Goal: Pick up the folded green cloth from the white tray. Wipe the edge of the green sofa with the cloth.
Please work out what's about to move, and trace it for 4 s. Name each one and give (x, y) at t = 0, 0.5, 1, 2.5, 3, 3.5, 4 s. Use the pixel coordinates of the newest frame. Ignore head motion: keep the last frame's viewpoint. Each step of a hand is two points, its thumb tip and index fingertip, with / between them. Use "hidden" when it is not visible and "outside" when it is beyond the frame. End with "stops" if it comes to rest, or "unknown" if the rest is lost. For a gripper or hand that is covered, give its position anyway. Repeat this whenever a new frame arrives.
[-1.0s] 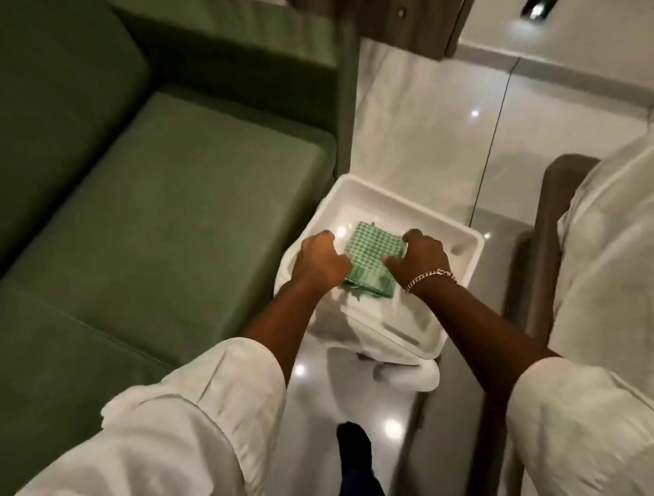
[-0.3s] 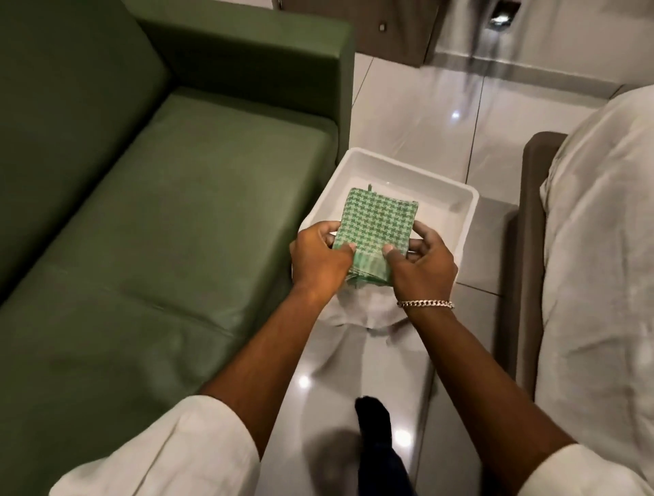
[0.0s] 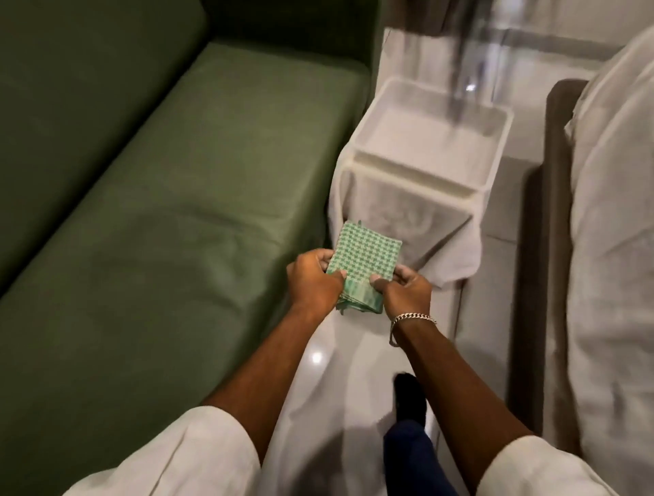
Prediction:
folded green checkered cloth: (363, 266) (278, 396) (260, 395) (294, 334) (307, 290) (310, 283) (321, 234)
left hand: (342, 272)/(342, 259) (265, 419)/(268, 405) (248, 402)/(258, 357) (287, 305)/(300, 267) (293, 296)/(306, 257) (298, 293)/(308, 254) (302, 293)/(308, 253)
right hand: (373, 282)/(376, 267) (275, 413)/(274, 407) (256, 393)/(266, 376) (280, 334)/(295, 320) (297, 291)/(306, 275) (304, 286)/(311, 271) (318, 237)/(324, 223)

